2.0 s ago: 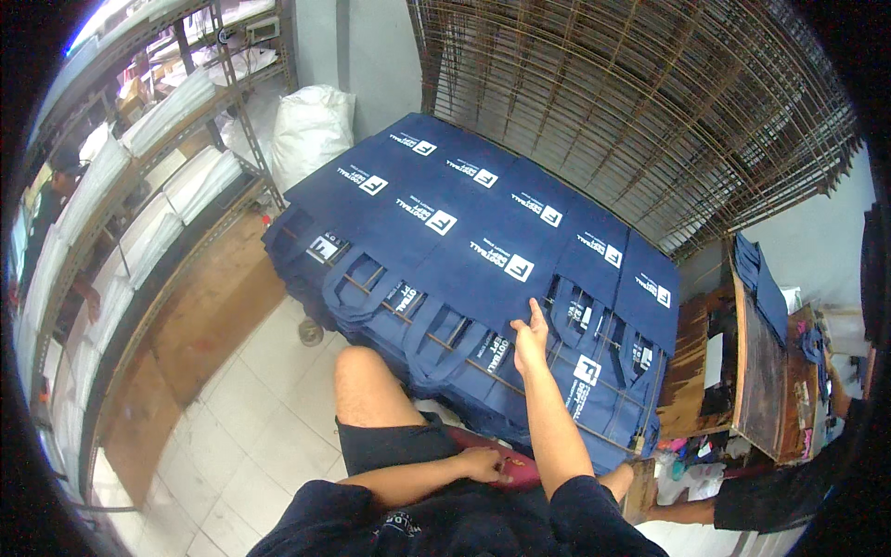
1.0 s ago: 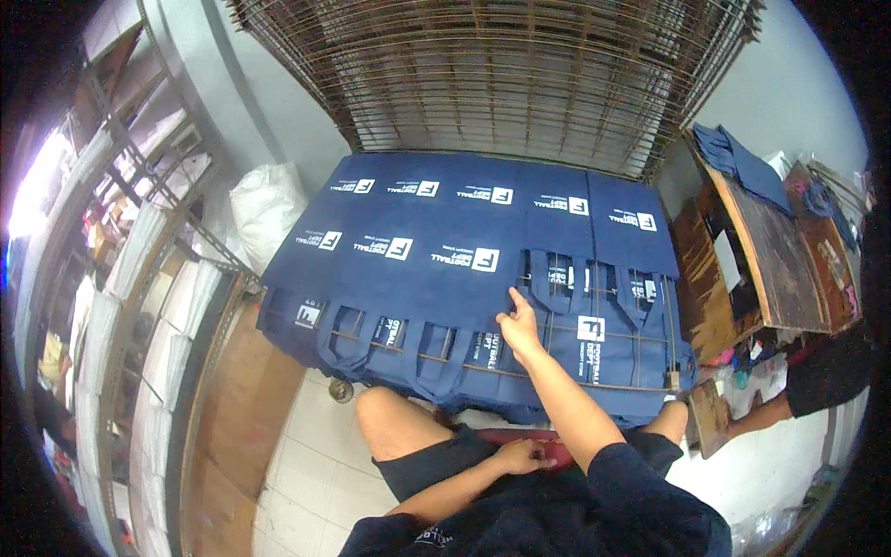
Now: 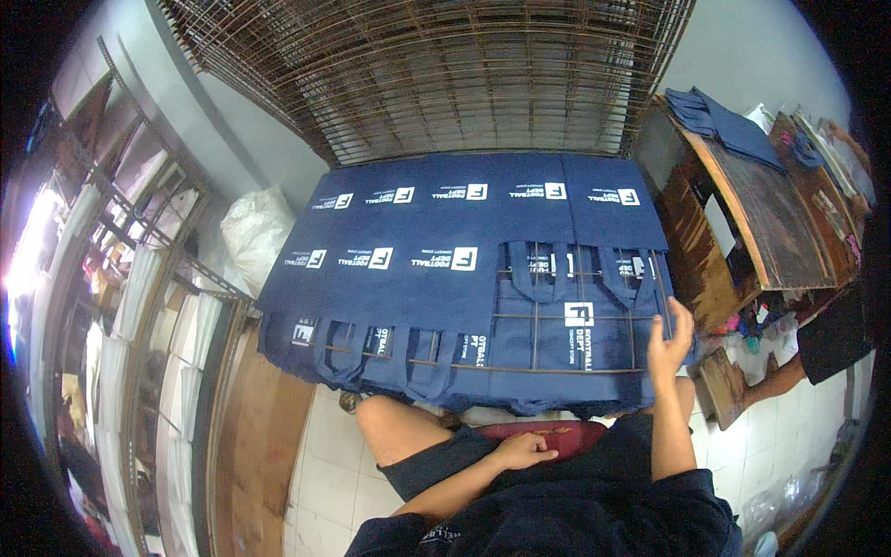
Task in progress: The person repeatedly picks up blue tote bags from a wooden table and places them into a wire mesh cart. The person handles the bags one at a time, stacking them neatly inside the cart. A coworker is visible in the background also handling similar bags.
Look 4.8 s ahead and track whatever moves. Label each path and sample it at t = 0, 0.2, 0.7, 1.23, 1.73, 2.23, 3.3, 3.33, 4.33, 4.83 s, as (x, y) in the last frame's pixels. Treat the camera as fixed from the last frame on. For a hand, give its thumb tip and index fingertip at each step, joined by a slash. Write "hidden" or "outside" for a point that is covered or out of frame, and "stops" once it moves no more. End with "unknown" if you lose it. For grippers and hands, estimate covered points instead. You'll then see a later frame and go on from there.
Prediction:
blue tote bag with white logo: hidden hidden hidden hidden hidden hidden (759, 197) (761, 195) (543, 277) (540, 279)
left hand: (557, 455)/(541, 453) (558, 454)/(538, 455) (544, 438)/(534, 446) (546, 444)/(539, 440) (549, 466)/(551, 442) (548, 464)/(545, 442) (561, 463)/(548, 446) (563, 462)/(550, 445) (568, 449)/(558, 434) (570, 450)/(560, 434)
right hand: (659, 320)/(670, 300) (677, 315)/(696, 298) (671, 321)/(687, 309) (667, 322)/(684, 310) (677, 323)/(690, 309) (819, 237)/(802, 237) (777, 165)/(768, 138) (775, 164)/(762, 130) (599, 300)/(598, 270) (594, 300)/(593, 269)

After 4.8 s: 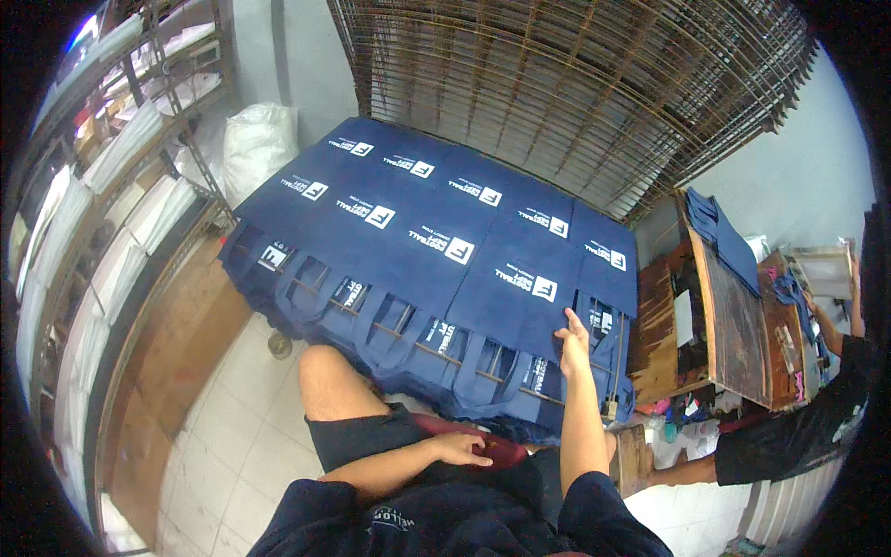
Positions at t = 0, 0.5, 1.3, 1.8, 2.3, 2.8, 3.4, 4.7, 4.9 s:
left hand: (492, 463)/(483, 447) (492, 464)/(481, 449) (491, 466)/(483, 447) (486, 467)/(479, 446) (484, 472)/(474, 452) (503, 465)/(502, 452) (495, 349)/(495, 342) (477, 460)/(478, 446) (482, 464)/(481, 451)
right hand: (557, 334)/(565, 308) (557, 332)/(564, 307) (556, 337)/(566, 319) (568, 345)/(580, 328) (623, 375)/(636, 367) (620, 374)/(630, 368) (619, 374)/(627, 370) (699, 336)/(708, 336) (705, 361)/(711, 355)

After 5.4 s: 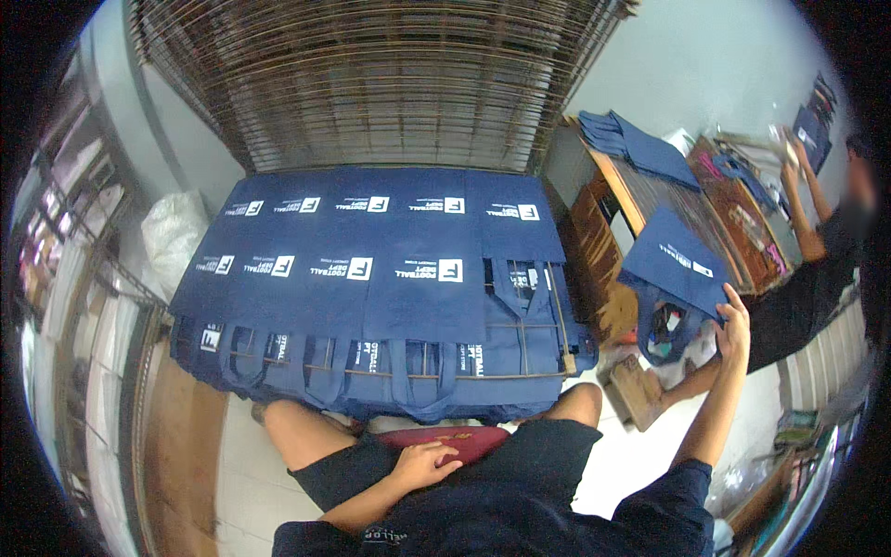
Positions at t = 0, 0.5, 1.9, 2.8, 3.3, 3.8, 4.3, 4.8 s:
blue tote bag with white logo: (677, 265) (660, 315) (522, 290) stops
blue tote bag with white logo: hidden hidden hidden hidden hidden (693, 229) (693, 229) (691, 279)
left hand: (462, 464)/(456, 452) (461, 463)/(456, 450) (463, 465)/(455, 450) (522, 377)/(513, 384) (515, 408)/(502, 391) (448, 456)/(446, 447) (450, 451)/(448, 443) (595, 389)/(597, 379)
right hand: (724, 310)/(726, 284) (680, 293)/(636, 255) (576, 316)/(570, 290) (568, 314)/(568, 293) (567, 314)/(568, 293) (643, 296)/(660, 285) (642, 278)/(667, 255) (657, 296)/(663, 281)

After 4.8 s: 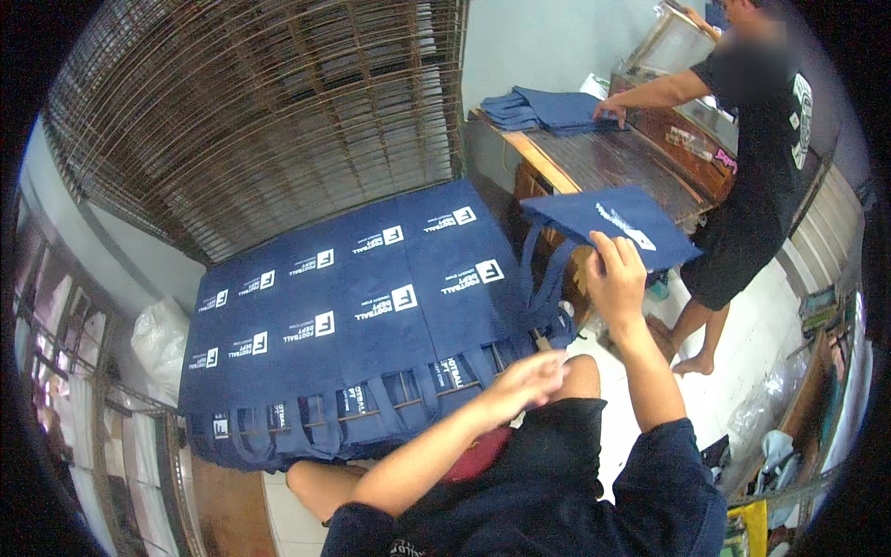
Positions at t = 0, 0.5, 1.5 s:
blue tote bag with white logo: (615, 227) (501, 280) (183, 382)
left hand: (559, 369)/(565, 356) (505, 272)/(509, 253) (116, 376)/(114, 353)
right hand: (596, 254)/(595, 238) (512, 424)/(508, 408) (286, 386)/(292, 337)

